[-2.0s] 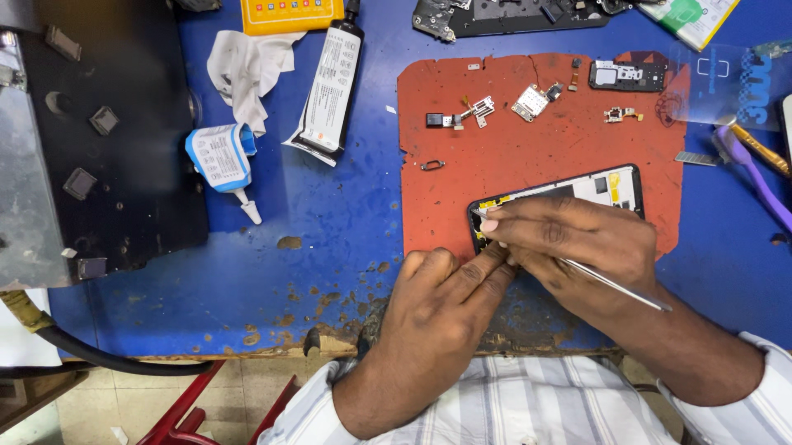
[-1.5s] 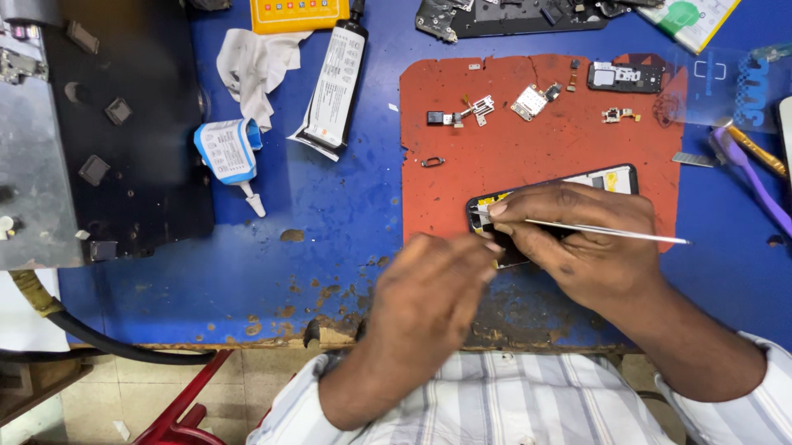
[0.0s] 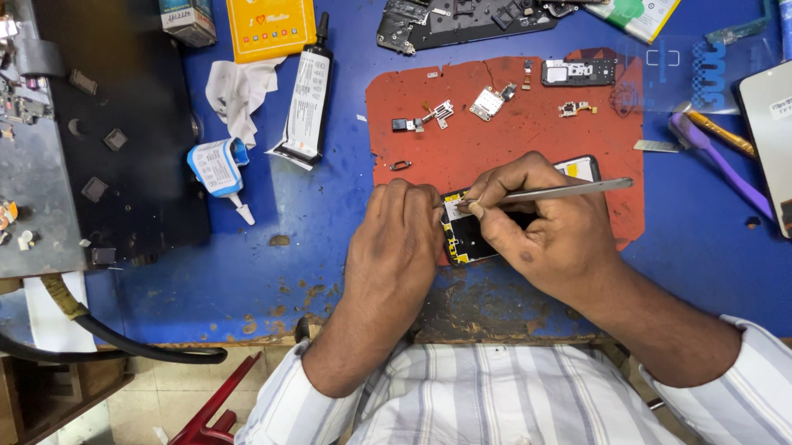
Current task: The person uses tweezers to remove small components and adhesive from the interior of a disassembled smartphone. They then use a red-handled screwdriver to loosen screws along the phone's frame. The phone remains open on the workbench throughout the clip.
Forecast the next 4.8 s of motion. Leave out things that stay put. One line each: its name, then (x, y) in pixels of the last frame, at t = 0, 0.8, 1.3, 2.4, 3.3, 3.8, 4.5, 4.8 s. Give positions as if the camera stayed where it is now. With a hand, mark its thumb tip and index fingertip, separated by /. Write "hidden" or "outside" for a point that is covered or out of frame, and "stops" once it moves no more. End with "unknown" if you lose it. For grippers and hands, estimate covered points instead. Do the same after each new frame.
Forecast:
metal tweezers: (547, 194) (537, 216) (518, 238) (505, 247) (507, 243) (503, 246) (512, 239) (512, 239)
left hand: (439, 218)/(435, 204) (400, 210)/(386, 215) (460, 274)/(448, 233) (457, 266)/(444, 242) (453, 269)/(443, 234) (456, 266)/(443, 248) (453, 269)/(443, 227) (456, 268)/(445, 229)
right hand: (483, 211)/(490, 197) (468, 215)/(465, 196) (458, 226)/(460, 209) (450, 223)/(453, 211) (449, 225)/(455, 212) (448, 226)/(451, 213) (451, 217)/(455, 206) (451, 219)/(455, 209)

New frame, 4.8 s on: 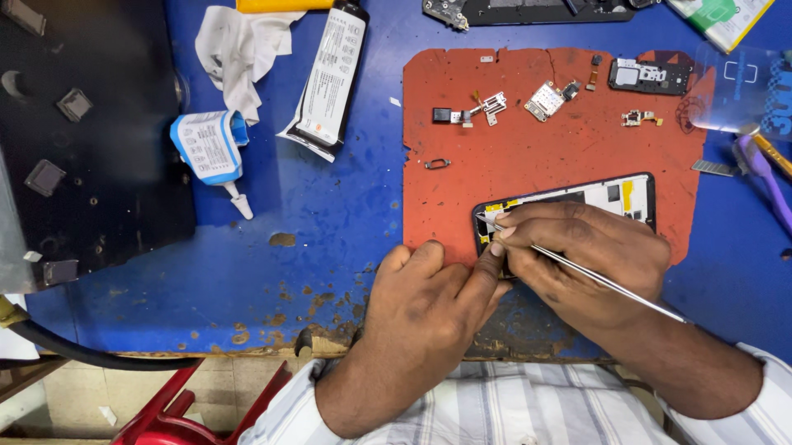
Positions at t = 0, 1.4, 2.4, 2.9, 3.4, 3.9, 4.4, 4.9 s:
metal tweezers: (584, 271) (574, 278) (574, 284) (573, 277) (607, 267) (585, 272) (585, 273) (593, 266)
left hand: (504, 293)/(497, 248) (505, 293)/(493, 265) (498, 291)/(492, 261) (500, 294)/(492, 256) (499, 294)/(495, 243) stops
right hand: (505, 237)/(516, 228) (502, 232)/(513, 228) (501, 236)/(512, 236) (507, 229)/(519, 226) (513, 225)/(531, 216) (507, 232)/(516, 225) stops

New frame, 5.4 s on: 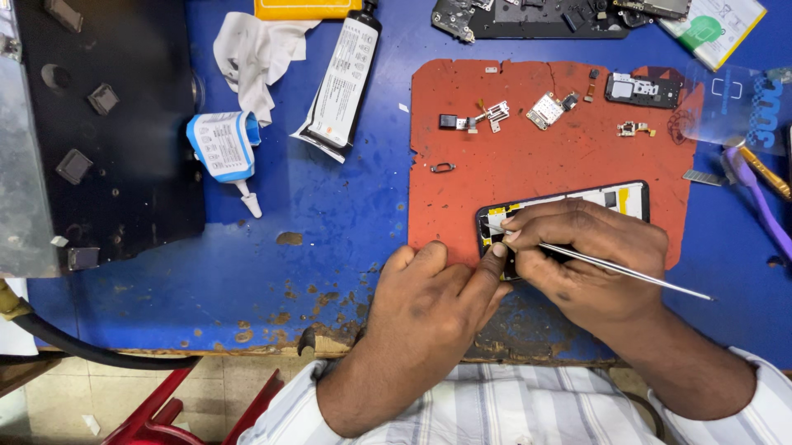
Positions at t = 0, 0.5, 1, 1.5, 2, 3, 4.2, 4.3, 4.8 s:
metal tweezers: (600, 263) (608, 257) (639, 296) (640, 255) (597, 243) (595, 236) (615, 233) (619, 230) (601, 223)
left hand: (504, 295)/(498, 250) (511, 296)/(508, 253) (496, 288)/(482, 253) (467, 269)/(463, 261) (511, 295)/(478, 224) (506, 292)/(479, 223) (510, 294)/(483, 224) (507, 295)/(482, 224) (503, 294)/(477, 226)
right hand: (517, 241)/(524, 234) (528, 254)/(532, 244) (545, 288)/(552, 281) (547, 253)/(548, 233) (532, 242)/(531, 231) (532, 228)/(530, 224) (533, 233)/(542, 219) (535, 230)/(547, 217) (537, 224)/(554, 212)

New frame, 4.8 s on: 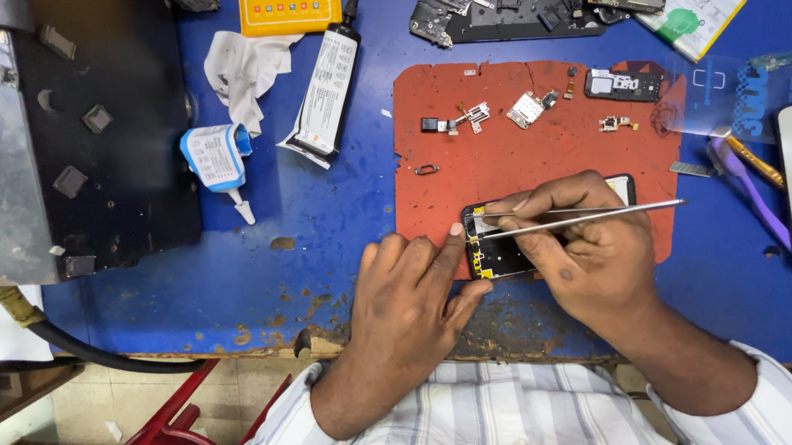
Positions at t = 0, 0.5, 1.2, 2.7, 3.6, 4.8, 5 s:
left hand: (486, 291)/(457, 225) (486, 291)/(462, 240) stops

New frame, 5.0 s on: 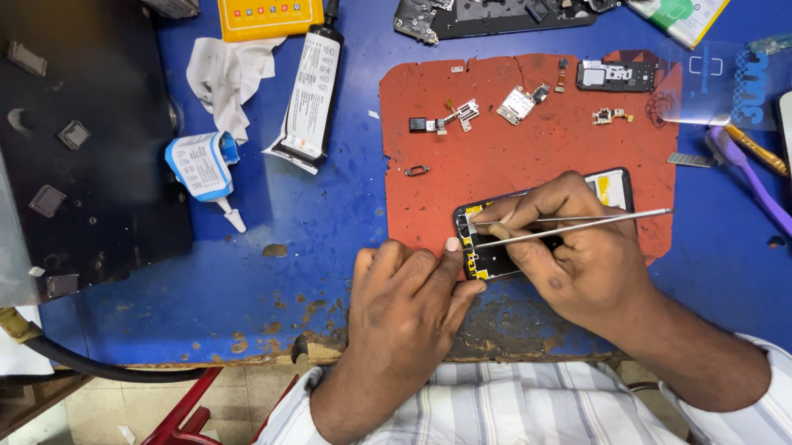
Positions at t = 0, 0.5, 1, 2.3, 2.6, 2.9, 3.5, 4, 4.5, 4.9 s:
metal tweezers: (570, 225) (571, 223) (571, 225) (588, 210) (621, 231) (614, 319) outside (604, 286) (547, 278) (540, 278)
left hand: (482, 291)/(458, 240) (480, 290)/(456, 239) (480, 290)/(458, 241) (481, 296)/(458, 242) (472, 275)/(457, 260) (480, 307)/(491, 306) (441, 290)/(431, 257) (497, 306)/(501, 258) (478, 291)/(479, 254) (465, 292)/(475, 249)
right hand: (506, 232)/(522, 220) (506, 232)/(519, 220) (507, 231)/(522, 219) (520, 224)/(542, 206) (541, 245)/(569, 226) (538, 318)/(566, 316) (706, 274)/(758, 266) (533, 262)/(551, 258) (487, 244)/(505, 242) (481, 243)/(502, 239)

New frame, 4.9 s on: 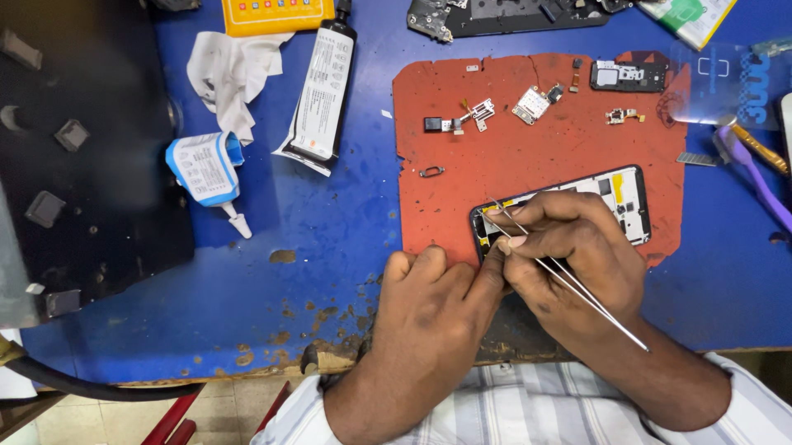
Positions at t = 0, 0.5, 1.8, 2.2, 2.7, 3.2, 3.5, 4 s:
metal tweezers: (568, 279) (565, 281) (566, 283) (567, 281) (579, 280) (595, 277) (605, 276) (646, 280)
left hand: (489, 296)/(499, 251) (480, 296)/(495, 251) (479, 297)/(495, 247) (481, 295)/(497, 250) (491, 288)/(503, 235) (504, 291)/(504, 236) (507, 290)/(508, 235) (518, 297)/(520, 243)
right hand: (503, 245)/(528, 241) (499, 247)/(525, 246) (502, 245)/(529, 244) (505, 245)/(536, 241) (516, 242)/(544, 239) (527, 236)/(554, 234) (539, 229)/(564, 231) (573, 233)/(604, 236)

